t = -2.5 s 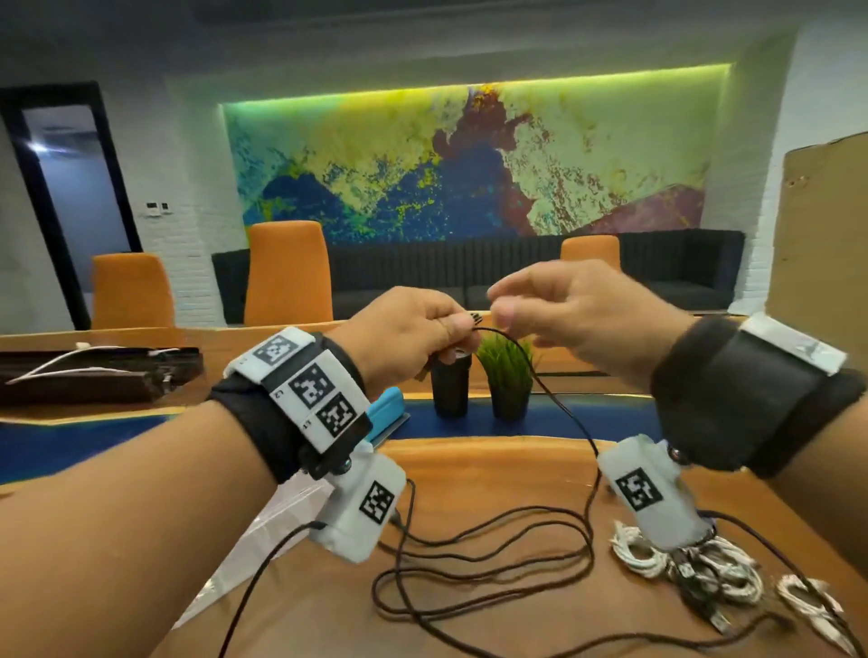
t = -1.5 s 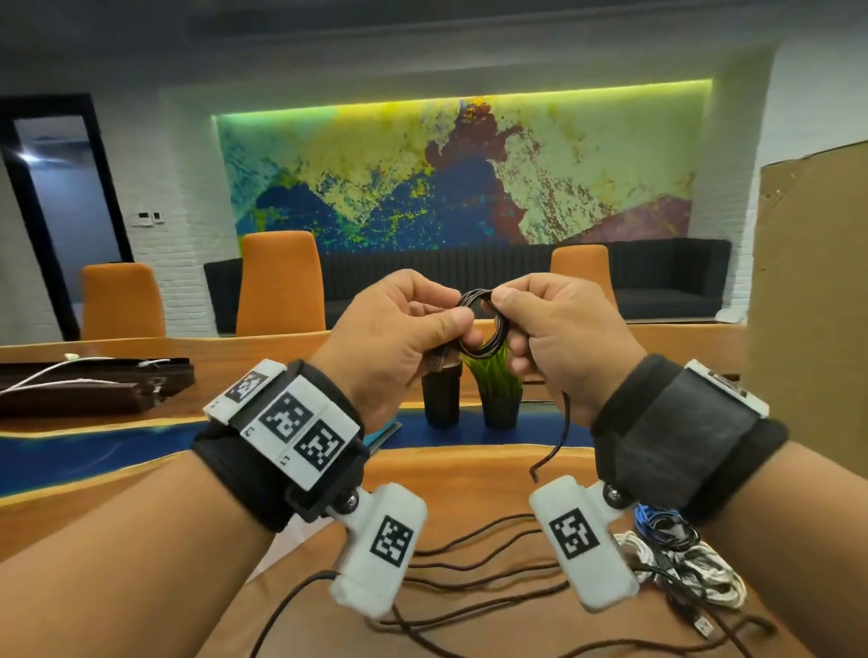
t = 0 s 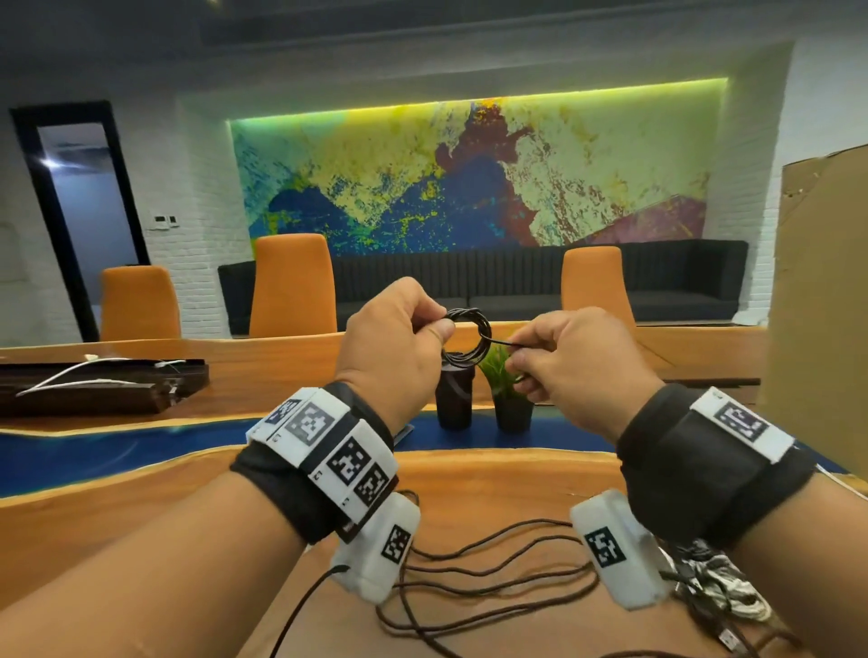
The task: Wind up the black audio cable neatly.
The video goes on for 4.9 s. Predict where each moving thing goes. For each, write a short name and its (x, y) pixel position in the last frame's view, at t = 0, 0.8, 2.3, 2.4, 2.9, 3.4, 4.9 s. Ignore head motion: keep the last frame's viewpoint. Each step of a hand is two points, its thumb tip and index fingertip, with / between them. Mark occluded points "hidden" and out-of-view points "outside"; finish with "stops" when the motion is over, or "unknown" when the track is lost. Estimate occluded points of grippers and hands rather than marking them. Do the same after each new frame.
thin black audio cable: (467, 336) (478, 346) (471, 330) (471, 329) (471, 337) (479, 336) (472, 367)
left hand: (448, 317)/(445, 316) (462, 334)/(455, 330) (452, 315)/(444, 316) (450, 315)/(442, 318) (453, 319)/(448, 320) (459, 318)/(452, 318) (464, 348)/(468, 357)
right hand: (517, 351)/(503, 350) (497, 348)/(475, 331) (456, 340)/(455, 340) (452, 340)/(453, 339) (472, 356)/(455, 348) (479, 361)/(480, 356) (466, 377)/(470, 375)

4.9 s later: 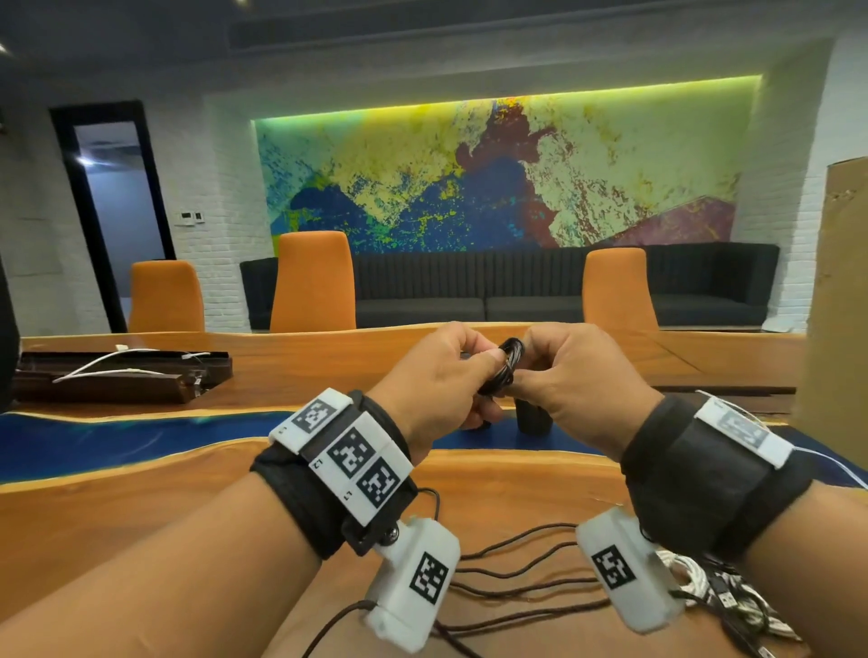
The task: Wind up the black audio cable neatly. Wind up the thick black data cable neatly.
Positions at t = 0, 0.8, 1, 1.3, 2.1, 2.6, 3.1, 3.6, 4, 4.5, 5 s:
thin black audio cable: (505, 366) (495, 378) (506, 394) (505, 387) (511, 394) (567, 403) (593, 442) (702, 532) (717, 560) stops
thick black data cable: (513, 583) (513, 583) (513, 583) (513, 583) (513, 583) (513, 583) (513, 583) (513, 583) (513, 583) (650, 656) (502, 617)
left hand: (497, 347)/(501, 356) (488, 351)/(486, 345) (503, 389)/(496, 372) (496, 369)/(506, 342) (504, 359)/(506, 372) (557, 374)/(569, 388) (592, 400)/(587, 420) (577, 547)/(542, 553) outside/(556, 642) (524, 642)/(535, 629) (423, 536)/(439, 530)
right hand: (498, 376)/(503, 374) (501, 356)/(500, 374) (509, 337)/(506, 364) (507, 348)/(504, 374) (519, 357)/(509, 387) (558, 348)/(556, 367) (593, 414)/(592, 412) (700, 516)/(705, 516) (722, 512)/(720, 519) (722, 627)/(731, 634) (558, 529)/(551, 538)

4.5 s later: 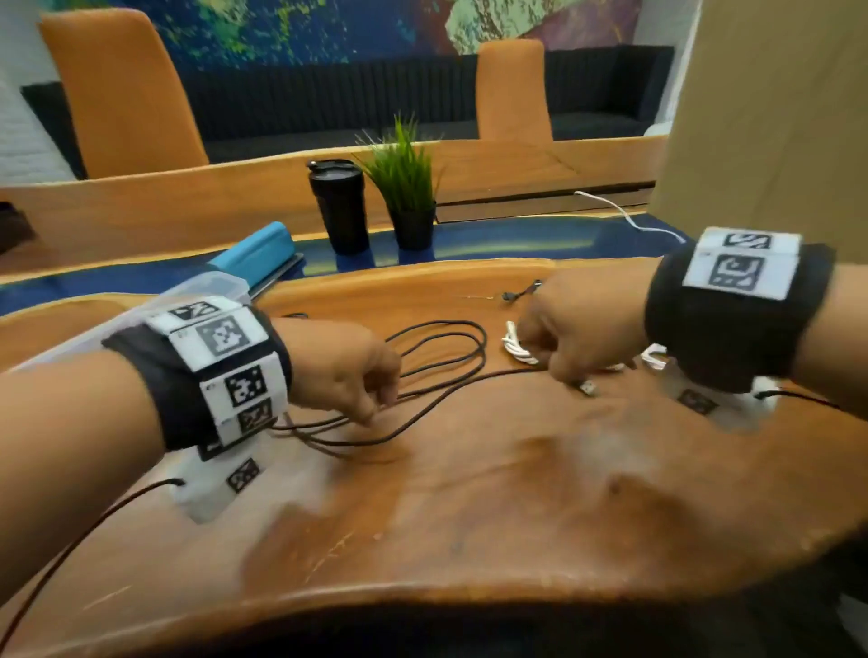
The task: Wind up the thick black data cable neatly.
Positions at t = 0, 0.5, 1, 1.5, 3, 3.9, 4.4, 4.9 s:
thick black data cable: (427, 377) (336, 392) (323, 396) (283, 375) hidden hidden outside hidden
left hand: (376, 418)/(387, 405) (273, 352)/(295, 345) (293, 356)/(305, 341) (244, 118)/(254, 132) unknown
right hand: (550, 366)/(556, 369) (414, 319)/(408, 329) (382, 332)/(365, 332) (300, 140)/(291, 158) outside outside/(137, 79) outside outside/(156, 8)

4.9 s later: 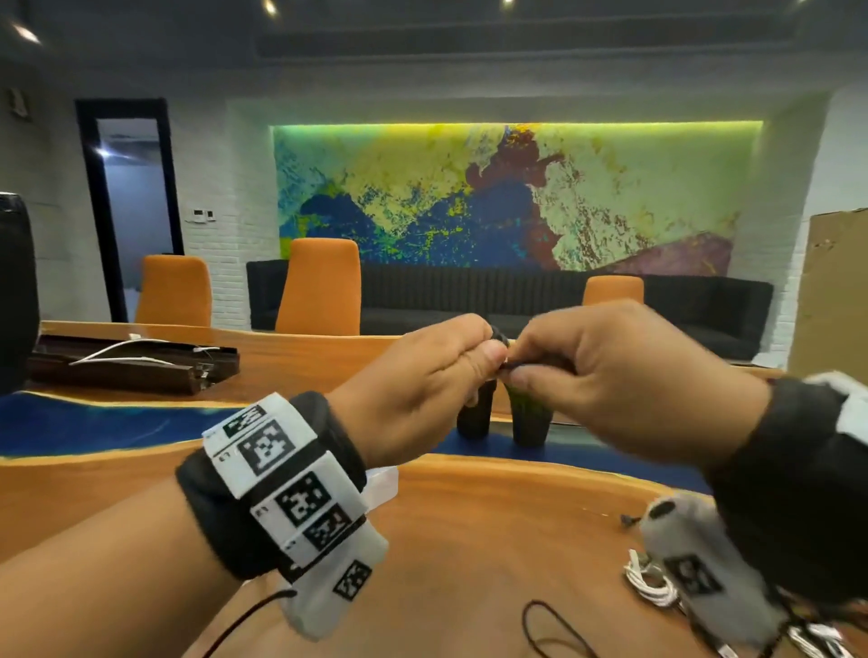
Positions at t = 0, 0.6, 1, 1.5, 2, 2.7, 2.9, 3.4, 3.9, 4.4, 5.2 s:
thick black data cable: (499, 347) (465, 311) (465, 348) (447, 317) (395, 303) (473, 365) (481, 326) (378, 229) (442, 315) (321, 305) (546, 420)
left hand: (501, 345)/(492, 380) (452, 263)/(472, 287) (469, 350)/(450, 376) (413, 301)/(404, 337) (387, 290)/(393, 316) (480, 332)/(494, 383) (477, 287)/(477, 317) (349, 177)/(363, 200) (434, 275)/(443, 304) (298, 278)/(310, 284) (559, 412)/(579, 431)
right hand: (507, 371)/(509, 379) (452, 402)/(447, 394) (478, 369)/(485, 378) (510, 349)/(500, 351) (546, 295)/(535, 313) (512, 323)/(509, 332) (515, 332)/(511, 363) (487, 411)/(480, 419) (550, 252)/(525, 284) (611, 244)/(591, 270) (596, 237)/(562, 255)

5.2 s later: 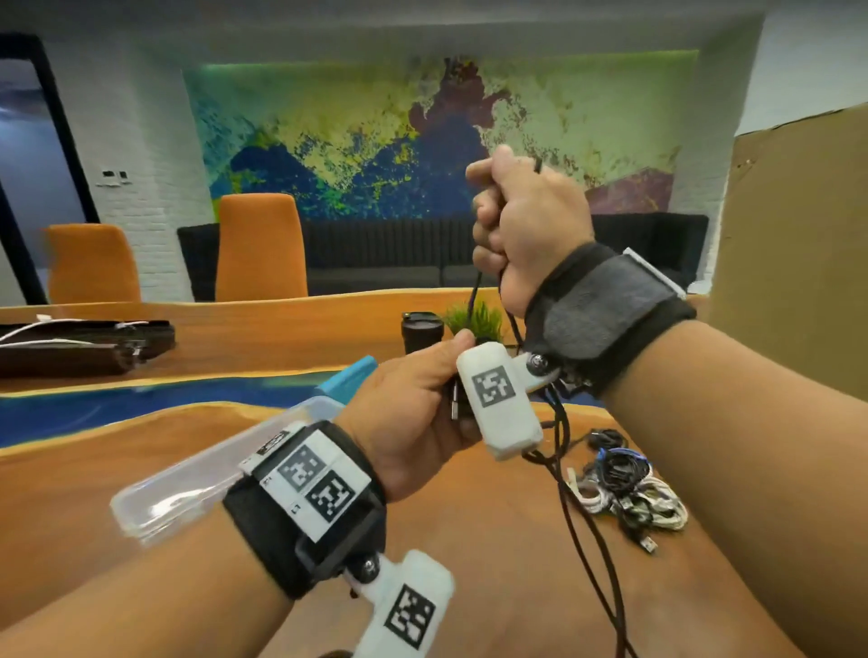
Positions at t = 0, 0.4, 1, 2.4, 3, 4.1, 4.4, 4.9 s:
thick black data cable: (468, 353) (482, 342) (491, 326) (268, 184) (391, 276) (314, 264) (418, 332) (364, 290)
left hand: (477, 343)/(503, 361) (486, 309)/(497, 337) (490, 310)/(495, 331) (242, 137)/(249, 155) (395, 248)/(403, 282) (322, 234)/(321, 261) (418, 296)/(438, 329) (368, 245)/(374, 278)
right hand: (508, 153)/(474, 176) (491, 138)/(464, 189) (577, 130)/(521, 179) (481, 232)/(473, 259) (421, 246)/(418, 276) (394, 322)/(395, 341) (435, 263)/(439, 283) (512, 238)/(501, 245)

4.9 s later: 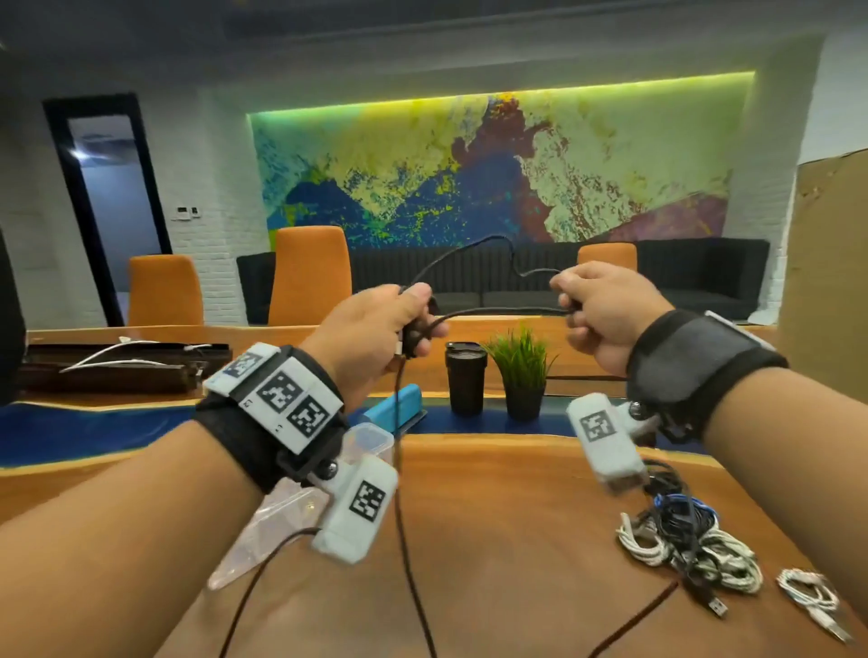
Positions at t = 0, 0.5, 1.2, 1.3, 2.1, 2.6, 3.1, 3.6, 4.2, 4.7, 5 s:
thick black data cable: (418, 326) (220, 241) (422, 306) (431, 292) (443, 372) (408, 271) (466, 342) (440, 327) (439, 305) (436, 273) (426, 337)
left hand: (424, 285)/(429, 316) (222, 221)/(226, 251) (398, 262)/(412, 288) (404, 249)/(419, 272) (453, 357)/(458, 387) (412, 259)/(414, 290) (467, 314)/(484, 344) (447, 322)/(443, 352) (454, 315)/(435, 338) (437, 246)/(453, 250) (428, 327)/(438, 347)
right hand: (562, 275)/(551, 283) (585, 347)/(585, 368) (494, 324)/(478, 333) (490, 315)/(465, 334) (489, 247)/(471, 261) (411, 431)/(415, 382) (473, 250)/(485, 266) (453, 373)/(466, 384) (428, 418)/(432, 428) (459, 360)/(451, 383) (472, 299)/(472, 318)

